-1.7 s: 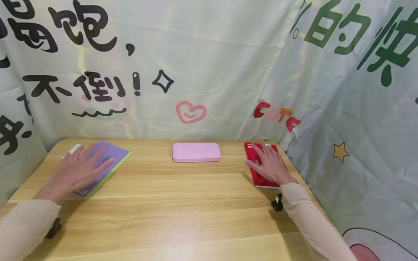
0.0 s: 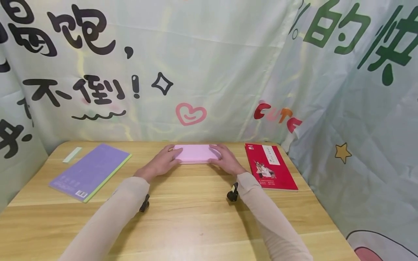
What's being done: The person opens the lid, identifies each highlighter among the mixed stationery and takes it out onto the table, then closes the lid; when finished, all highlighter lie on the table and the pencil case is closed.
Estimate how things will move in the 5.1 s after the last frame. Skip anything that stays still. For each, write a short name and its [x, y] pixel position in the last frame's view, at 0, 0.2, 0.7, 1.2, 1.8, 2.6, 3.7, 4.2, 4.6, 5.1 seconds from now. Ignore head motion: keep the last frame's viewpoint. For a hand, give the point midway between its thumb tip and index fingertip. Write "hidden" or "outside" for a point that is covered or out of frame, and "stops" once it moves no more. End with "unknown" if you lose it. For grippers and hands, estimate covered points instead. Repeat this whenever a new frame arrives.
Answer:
pink pencil case: [195, 154] [195, 154] [183, 160] [170, 167] [159, 177] stops
left hand: [184, 154] [183, 155] [168, 161] [154, 169] [142, 181] [145, 180] [147, 181] [149, 182] [149, 180] [145, 177]
right hand: [212, 154] [211, 156] [200, 162] [190, 169] [180, 180] [177, 182] [180, 180] [184, 174] stops

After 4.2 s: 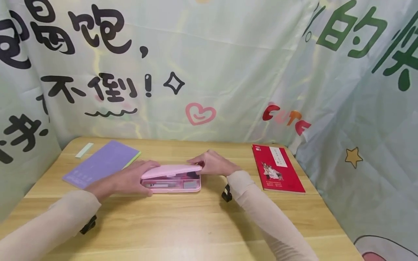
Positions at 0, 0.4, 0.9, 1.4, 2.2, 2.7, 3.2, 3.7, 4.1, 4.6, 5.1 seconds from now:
pink pencil case: [171, 179] [170, 176] [169, 178] [168, 176] [168, 173] [168, 169] stops
purple highlighter with pink cap: hidden [160, 185] [160, 185] [160, 185] [160, 185] [160, 185] [158, 185] [163, 178] [182, 165] [209, 153] [222, 152]
left hand: [159, 179] [159, 177] [155, 174] [140, 170] [150, 169] stops
right hand: [193, 172] [192, 173] [192, 172] [194, 158] [197, 148] [167, 179] [163, 193] [174, 179] [191, 165] [219, 152] [234, 153]

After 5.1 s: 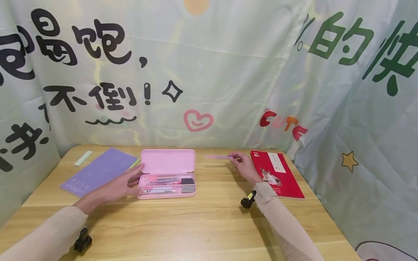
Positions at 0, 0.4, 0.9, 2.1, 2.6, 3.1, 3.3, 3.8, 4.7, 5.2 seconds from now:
right hand: [233, 158] [233, 162] [232, 165] [232, 165] [231, 165] [215, 157] [202, 163] [182, 180] [178, 182] [177, 182]

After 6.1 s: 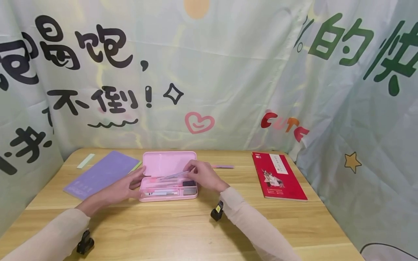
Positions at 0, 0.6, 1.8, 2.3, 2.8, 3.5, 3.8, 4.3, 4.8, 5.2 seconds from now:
lavender-blue highlighter: [174, 175] [208, 167] [222, 173] stops
right hand: [187, 175] [221, 168] [236, 174] [235, 173] [235, 173] [226, 166] [208, 169] [182, 180] [177, 183] [175, 185]

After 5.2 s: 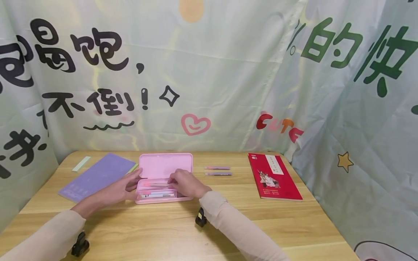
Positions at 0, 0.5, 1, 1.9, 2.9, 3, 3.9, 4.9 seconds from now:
peach-pink highlighter: [160, 185] [166, 181] [197, 170] [219, 181] stops
right hand: [171, 186] [177, 181] [209, 171] [234, 181] [233, 181] [233, 181] [233, 181] [190, 181]

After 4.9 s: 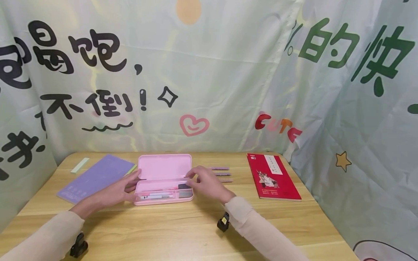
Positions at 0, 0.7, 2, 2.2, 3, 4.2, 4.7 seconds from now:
white pen-shaped marker: [157, 196] [157, 196] [155, 197] [155, 197] [156, 195] [173, 184] [210, 183]
right hand: [189, 181] [169, 200] [169, 198] [169, 201] [175, 198] [191, 184] [224, 184]

